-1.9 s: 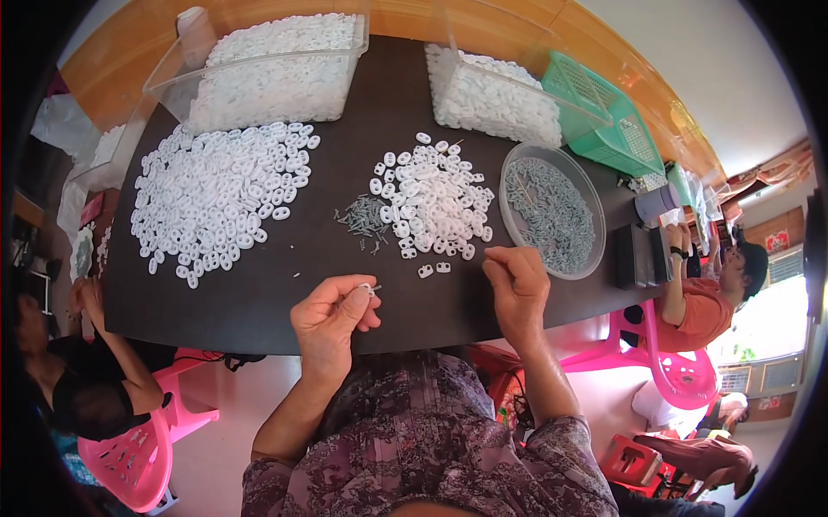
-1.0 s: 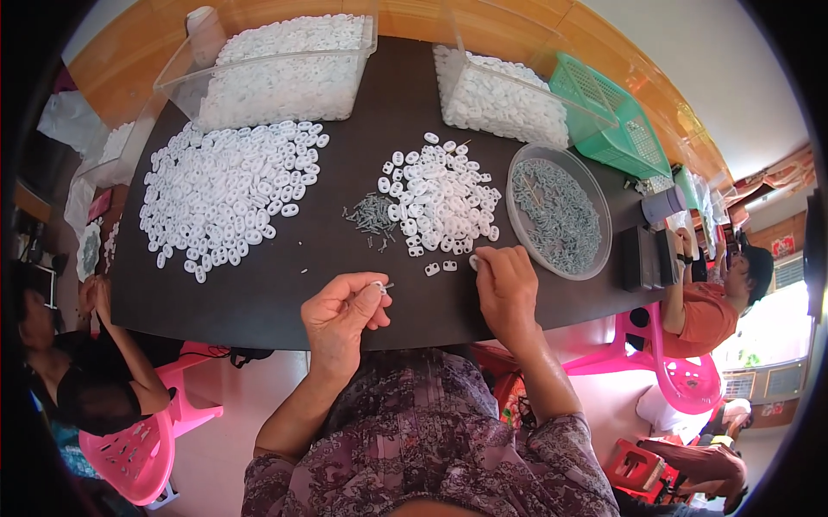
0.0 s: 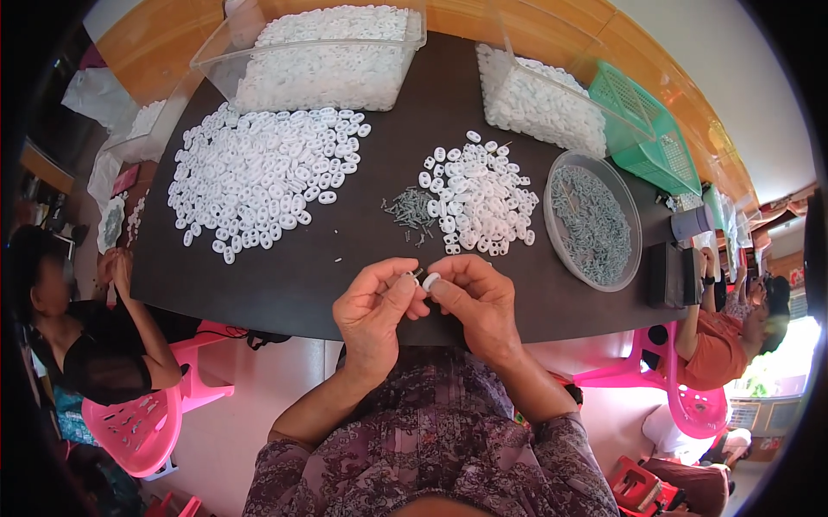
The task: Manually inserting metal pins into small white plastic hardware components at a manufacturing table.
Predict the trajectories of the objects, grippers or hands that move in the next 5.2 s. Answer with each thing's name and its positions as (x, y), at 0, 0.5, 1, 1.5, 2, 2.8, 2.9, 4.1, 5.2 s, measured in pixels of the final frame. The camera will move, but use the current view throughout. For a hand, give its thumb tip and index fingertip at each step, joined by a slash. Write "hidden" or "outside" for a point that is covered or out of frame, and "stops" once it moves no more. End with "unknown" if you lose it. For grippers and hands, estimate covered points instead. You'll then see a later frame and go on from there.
small white plastic two-hole insert: (411, 278) (416, 293) (419, 294) (413, 291) (412, 293) (413, 287) (413, 287) (413, 300) (406, 313)
white oval plastic cover: (431, 282) (441, 274) (431, 278) (425, 274) (420, 275) (415, 282) (415, 282) (412, 292) (406, 307)
left hand: (407, 280)/(412, 263) (416, 293)/(418, 279) (418, 299)/(421, 280) (417, 297)/(414, 273) (416, 297)/(409, 267) (411, 292)/(414, 267) (411, 292)/(414, 267) (405, 302)/(407, 274) (395, 315)/(401, 289)
right hand: (436, 285)/(430, 273) (454, 269)/(450, 262) (444, 269)/(439, 265) (441, 270)/(439, 266) (435, 276)/(436, 272) (428, 288)/(430, 279) (427, 289)/(430, 279) (413, 307)/(423, 284) (398, 321)/(415, 293)

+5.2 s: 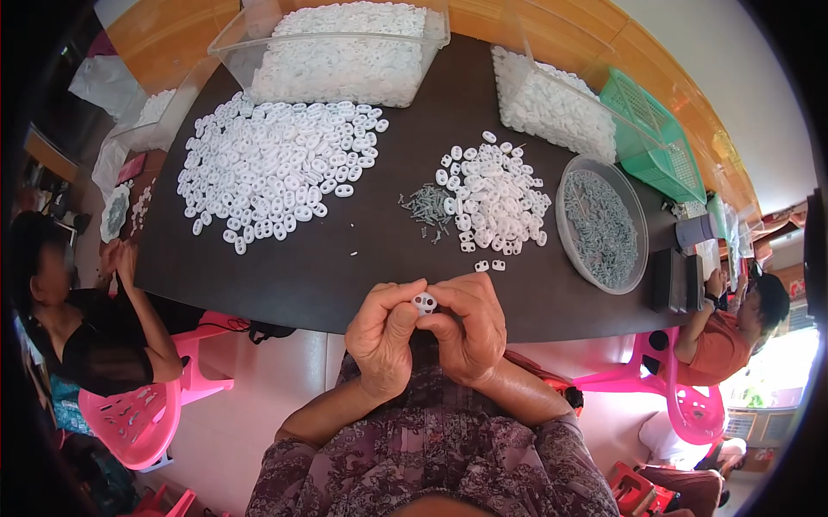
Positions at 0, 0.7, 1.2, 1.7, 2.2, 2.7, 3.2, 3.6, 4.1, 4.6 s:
small white plastic two-hole insert: (481, 266) (481, 266) (481, 266) (481, 266) (486, 264) (489, 274) (444, 274) (427, 277) stops
left hand: (413, 310)/(419, 284) (413, 316)/(420, 295) (403, 305)/(412, 281) (402, 272)/(404, 252) (471, 281)/(481, 264) (479, 277)/(476, 274) (445, 278)/(443, 272) (426, 278)/(426, 274) (420, 271)/(422, 267) (427, 277)/(429, 272)
right hand: (414, 316)/(434, 288) (416, 315)/(434, 296) (411, 306)/(426, 286) (595, 110)/(601, 106) (555, 131)/(558, 125) (514, 240)/(515, 233) (461, 276)/(464, 271) (455, 236)/(457, 230) (455, 243)/(460, 242) (445, 286)/(448, 275)

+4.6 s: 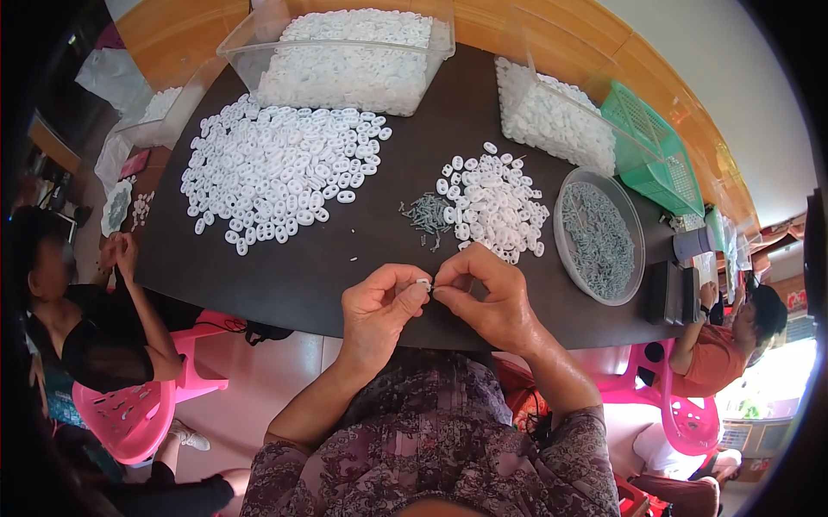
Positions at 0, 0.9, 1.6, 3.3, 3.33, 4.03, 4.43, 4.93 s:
small white plastic two-hole insert: (423, 283) (420, 289) (421, 291) (417, 293) (418, 292) (438, 290) stops
right hand: (442, 294)/(445, 282) (439, 298)/(442, 287) (439, 299)/(443, 288) (426, 295)/(430, 293) (428, 294)/(431, 293) (545, 263)/(549, 251) (537, 275)/(544, 268) (530, 273)/(537, 271)

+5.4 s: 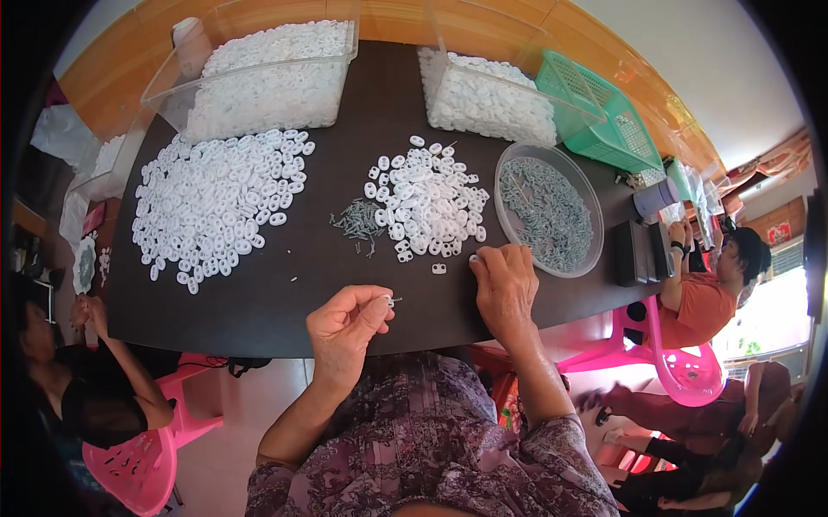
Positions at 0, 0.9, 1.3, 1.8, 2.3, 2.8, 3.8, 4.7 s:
small white plastic two-hole insert: (388, 301) (393, 305) (390, 305) (386, 303) (386, 305) (386, 305) (388, 312) (382, 319)
white oval plastic cover: (474, 260) (407, 292) (400, 292) (392, 295) (391, 295) (389, 299) (389, 305) (381, 311)
left hand: (384, 300)/(388, 293) (389, 305)/(389, 295) (386, 304)/(385, 298) (386, 306)/(384, 284) (387, 308)/(383, 286) (385, 308)/(382, 285) (378, 312)/(384, 290) (365, 314)/(368, 298)
right hand: (478, 263)/(484, 256) (416, 291)/(411, 280) (408, 295)/(406, 281) (404, 298)/(400, 287) (404, 298)/(399, 288) (403, 303)/(395, 291) (389, 320)/(395, 290) (375, 332)/(386, 296)

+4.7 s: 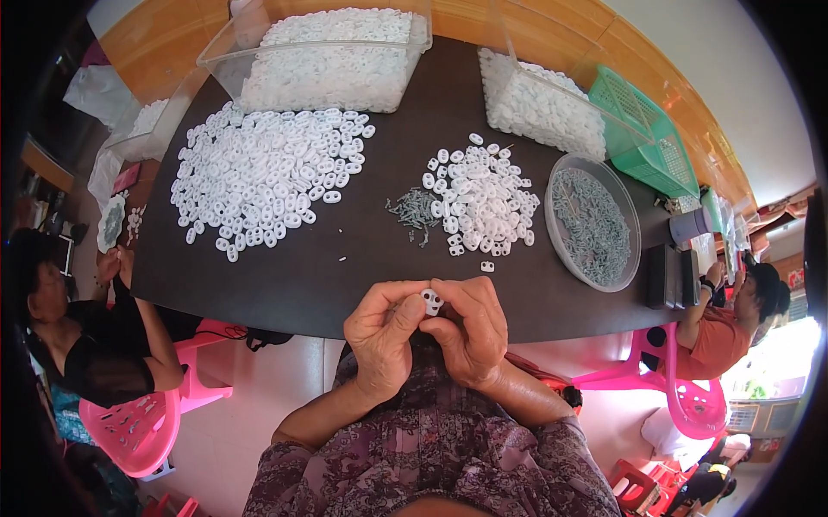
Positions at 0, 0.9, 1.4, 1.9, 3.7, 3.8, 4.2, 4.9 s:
left hand: (414, 301)/(419, 285) (413, 318)/(417, 296) (410, 315)/(415, 297) (398, 286)/(398, 261) (411, 255)/(410, 240) (411, 253)/(410, 240) (415, 245)/(404, 248) (412, 243)/(406, 245)
right hand: (421, 320)/(440, 285) (412, 322)/(430, 297) (411, 315)/(427, 296) (527, 214)/(532, 210) (425, 249)/(422, 234) (426, 250)/(422, 234) (420, 255)/(417, 234) (421, 245)/(419, 228)

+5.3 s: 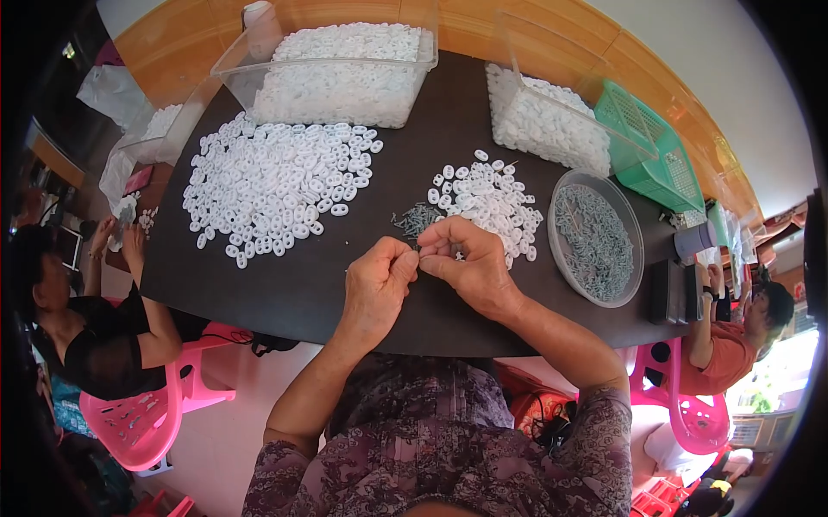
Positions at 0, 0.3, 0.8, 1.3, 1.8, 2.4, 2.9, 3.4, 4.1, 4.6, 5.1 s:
small white plastic two-hole insert: (487, 279) (487, 279) (487, 279) (487, 279) hidden hidden hidden hidden hidden hidden (436, 303)
small gray metal pin: hidden hidden hidden hidden hidden (418, 251) hidden hidden hidden (483, 295) (447, 307)
left hand: (415, 253)/(411, 263) (415, 257)/(408, 260) (404, 255)/(409, 266) (406, 262)/(403, 257) (409, 264)/(402, 262) (403, 248)/(401, 257) (435, 237)/(440, 259) (484, 295)/(488, 289) (468, 357)/(468, 344) (444, 308)/(442, 298) (436, 308)/(443, 295)
right hand: (426, 260)/(425, 243) (429, 253)/(429, 237) (420, 267)/(420, 236) (419, 265)/(421, 237) (417, 272)/(417, 242) (434, 252)/(428, 241) (450, 254)/(452, 246) (515, 256)/(515, 252) (521, 283)/(523, 281) (488, 297)/(489, 293) (459, 309)/(456, 304)

